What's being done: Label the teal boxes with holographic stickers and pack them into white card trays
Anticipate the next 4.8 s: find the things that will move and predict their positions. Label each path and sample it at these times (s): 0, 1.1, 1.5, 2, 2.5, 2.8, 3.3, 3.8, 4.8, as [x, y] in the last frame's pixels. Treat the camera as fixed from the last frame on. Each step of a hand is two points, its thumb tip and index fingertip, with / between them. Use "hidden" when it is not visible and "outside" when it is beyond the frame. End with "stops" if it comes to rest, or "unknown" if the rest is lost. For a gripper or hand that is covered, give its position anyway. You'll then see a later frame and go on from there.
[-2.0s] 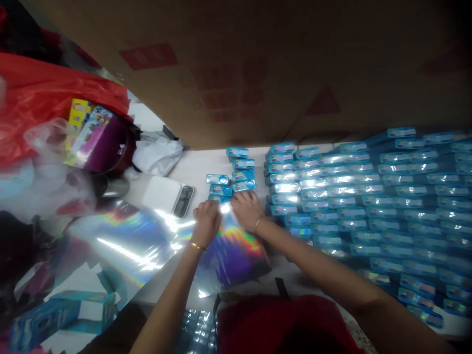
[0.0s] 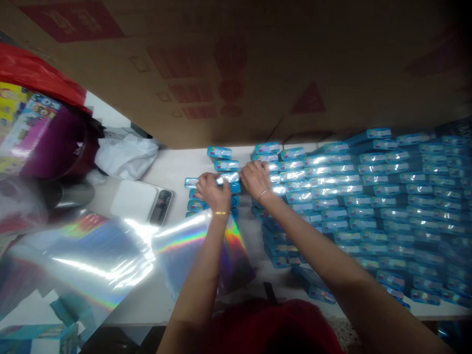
holographic sticker sheet: [201, 254] [206, 281] [195, 277] [195, 277] [195, 277] [200, 281] [195, 288] [187, 298] [187, 298]
holographic sticker strip: hidden hidden [200, 227] [234, 191] [231, 188] hidden hidden hidden hidden
holographic sticker strip: hidden hidden hidden hidden hidden hidden hidden [207, 233] [230, 205]
left hand: [224, 180]/[219, 178] [200, 230]/[204, 228] [186, 235]/[181, 237] [224, 190]/[224, 192] [225, 190]/[214, 181] [190, 214]/[194, 209] [191, 237]/[194, 232] [195, 230]/[190, 233] [217, 207]/[210, 199]
right hand: [242, 173]/[243, 175] [209, 220]/[210, 224] [216, 224]/[212, 228] [246, 185]/[246, 188] [245, 195]/[242, 194] [225, 212]/[221, 203] [204, 233]/[200, 220] [219, 230]/[221, 236] [243, 212]/[242, 214]

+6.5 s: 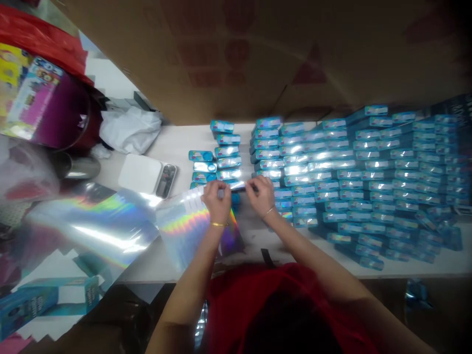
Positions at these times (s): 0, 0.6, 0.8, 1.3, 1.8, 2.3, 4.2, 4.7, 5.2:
holographic sticker sheet: [196, 226] [196, 226] [196, 226] [199, 238] [203, 239] [199, 248] [203, 240] [212, 244] [247, 221]
left hand: [228, 186]/[226, 190] [227, 185]/[215, 179] [225, 185]/[215, 177] [177, 204]/[178, 203] [179, 226]/[183, 222] [198, 217]/[191, 218] [175, 215]/[175, 211] [179, 224]/[184, 217] [187, 242]/[181, 241]
right hand: [245, 184]/[247, 190] [242, 188]/[240, 185] [242, 192]/[240, 193] [187, 202]/[186, 194] [183, 203]/[186, 203] [217, 216]/[218, 218] [204, 213]/[200, 200] [188, 212]/[190, 217] [258, 179]/[255, 181]

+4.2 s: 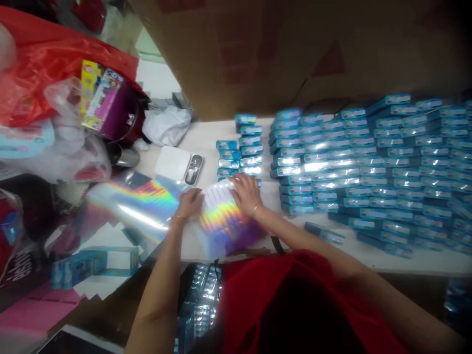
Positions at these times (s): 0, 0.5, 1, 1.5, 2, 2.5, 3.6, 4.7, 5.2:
holographic sticker sheet: [227, 218] [235, 223] [268, 202] [346, 183] [346, 183] [346, 183] [332, 176] [326, 180] [326, 180]
holographic sticker strip: hidden hidden [224, 201] [255, 196] [254, 192] [251, 183] hidden hidden hidden
holographic sticker strip: hidden hidden hidden hidden hidden hidden hidden [269, 207] [254, 202]
left hand: [203, 195]/[202, 192] [208, 200]/[211, 195] [221, 205]/[216, 205] [249, 196]/[243, 199] [247, 192]/[246, 194] [246, 187]/[231, 178] [295, 150]/[295, 146] [261, 206]/[255, 207] [247, 201]/[245, 202]
right hand: [231, 189]/[227, 179] [216, 190]/[216, 196] [281, 157]/[277, 160] [266, 194]/[264, 198] [265, 191]/[263, 195] [267, 193]/[261, 194] [305, 159]/[296, 152] [281, 206]/[281, 213] [263, 202]/[264, 207]

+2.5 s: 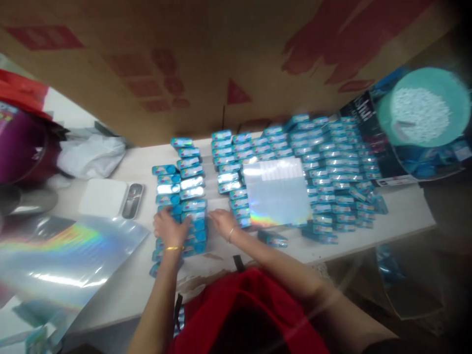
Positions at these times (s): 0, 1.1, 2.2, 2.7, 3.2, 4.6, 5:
holographic sticker sheet: [277, 192] [266, 188] [262, 192] stops
holographic sticker strip: hidden hidden [209, 232] [200, 228] [197, 228] hidden hidden
holographic sticker strip: hidden hidden hidden hidden hidden [219, 235] [202, 247]
left hand: [189, 213]/[171, 207] [232, 170]/[232, 165] [201, 232]/[197, 234] [192, 228]/[191, 230] [192, 228]/[161, 222] [206, 235]/[200, 239] [193, 249]/[192, 252]
right hand: [212, 216]/[208, 217] [242, 176]/[235, 170] [219, 229]/[222, 235] [209, 226]/[211, 231] [205, 240]/[200, 236] [227, 227]/[224, 229] [212, 244]/[217, 249]

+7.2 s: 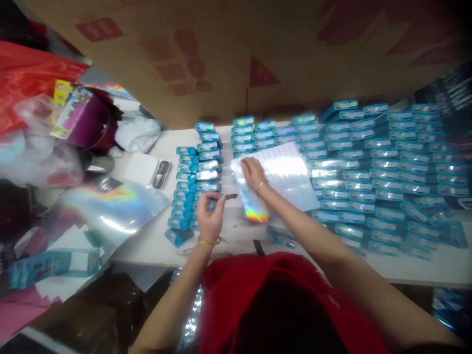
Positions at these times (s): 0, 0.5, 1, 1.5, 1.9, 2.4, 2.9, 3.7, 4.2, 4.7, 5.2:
holographic sticker sheet: [274, 182] [274, 185] [274, 185] [274, 185] [274, 185] [274, 185] [274, 185] [274, 185] [285, 187] [303, 230] [320, 350]
row of teal boxes: [208, 171] [208, 171] [208, 171] [208, 171] [208, 171] [208, 171] [207, 175] [219, 170] [219, 162] stops
holographic sticker strip: [229, 197] [208, 234] [204, 232] [204, 230] [205, 228] hidden hidden hidden hidden hidden hidden
left hand: [224, 197]/[220, 198] [200, 237]/[196, 239] [194, 230]/[190, 233] [198, 229]/[196, 231] [199, 227]/[196, 227] [207, 239]/[201, 221] [207, 226]/[210, 201] [227, 215]/[226, 189] [260, 190]/[252, 181] [297, 221]/[290, 209] [270, 339]/[250, 307]
right hand: [241, 166]/[239, 169] [214, 232]/[218, 232] [209, 233]/[217, 237] [210, 231]/[217, 235] [212, 229]/[217, 232] [211, 244]/[207, 238] [198, 148]/[198, 134] [226, 141]/[224, 126] [279, 182]/[286, 163] [285, 225]/[280, 173] [256, 312]/[271, 302]

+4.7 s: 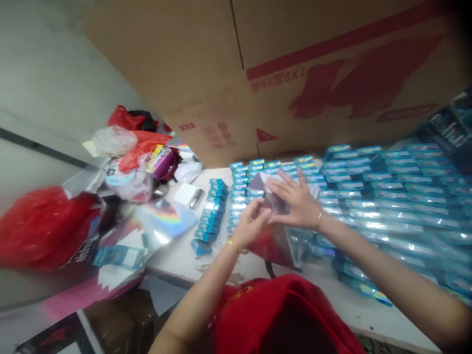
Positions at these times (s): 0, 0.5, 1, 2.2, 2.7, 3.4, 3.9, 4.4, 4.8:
holographic sticker sheet: [279, 221] [268, 272] [244, 248] [257, 204] [253, 202] [256, 196] stops
left hand: [271, 211]/[269, 207] [233, 235]/[229, 227] [217, 219]/[210, 215] [268, 181]/[270, 180] [269, 183]/[269, 185] [220, 183]/[217, 185] [213, 178]/[212, 179] [215, 181]/[210, 177] [216, 177]/[208, 171]
right hand: [268, 218]/[264, 185] [233, 238]/[243, 241] [266, 228]/[269, 232] [272, 179]/[273, 185] [270, 177]/[269, 182] [228, 181]/[231, 187] [223, 178]/[224, 182] stops

